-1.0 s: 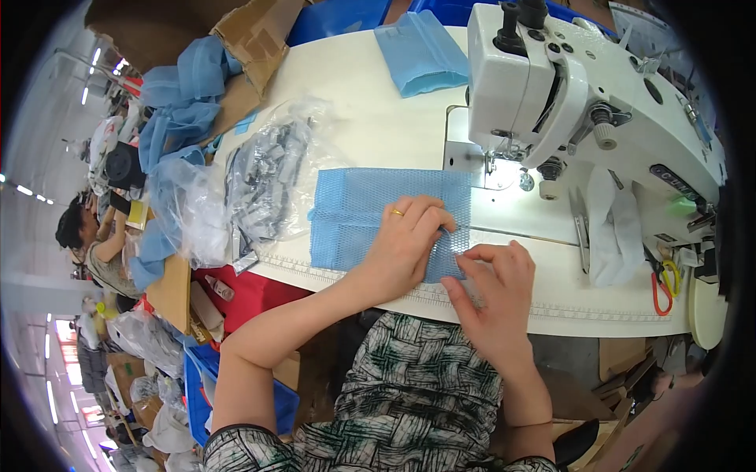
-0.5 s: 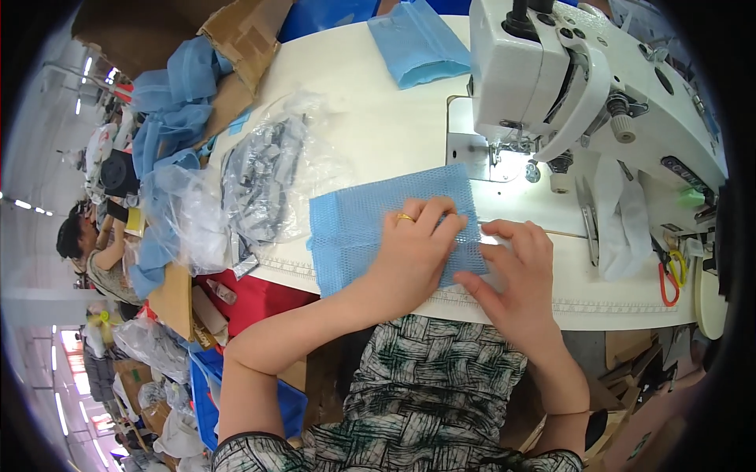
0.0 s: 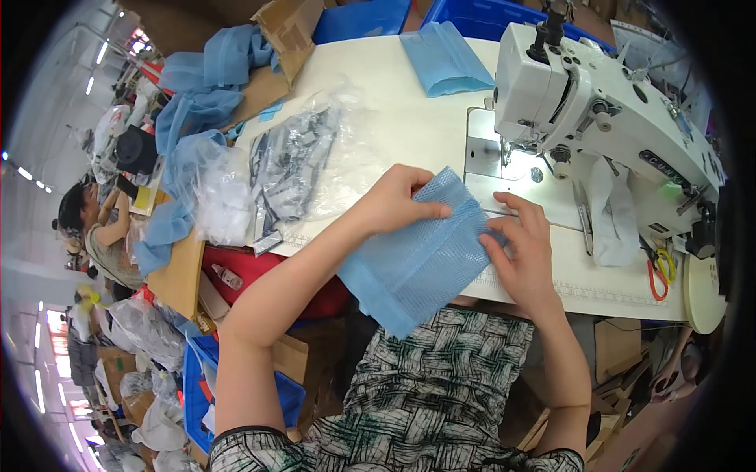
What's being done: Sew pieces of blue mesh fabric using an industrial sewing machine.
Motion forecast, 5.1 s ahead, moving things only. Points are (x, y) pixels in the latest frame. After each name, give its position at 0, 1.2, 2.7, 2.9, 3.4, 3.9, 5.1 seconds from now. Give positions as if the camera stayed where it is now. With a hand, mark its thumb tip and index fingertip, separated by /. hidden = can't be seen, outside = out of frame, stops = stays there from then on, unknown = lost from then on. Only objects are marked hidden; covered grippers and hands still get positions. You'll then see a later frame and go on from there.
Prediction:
blue mesh fabric pouch: (416, 251) (338, 289) (282, 249) (288, 244) (297, 228) (388, 194) (416, 193)
left hand: (444, 217)/(439, 197) (291, 247)/(292, 203) (234, 218)/(228, 189) (231, 213)/(230, 187) (221, 191)/(235, 171) (326, 128)/(336, 131) (482, 166)/(486, 163)
right hand: (486, 243)/(493, 231) (379, 239)/(389, 218) (298, 172)/(305, 156) (315, 156)/(311, 143) (336, 130)/(328, 123) (488, 122)/(479, 114) (489, 249)/(499, 248)

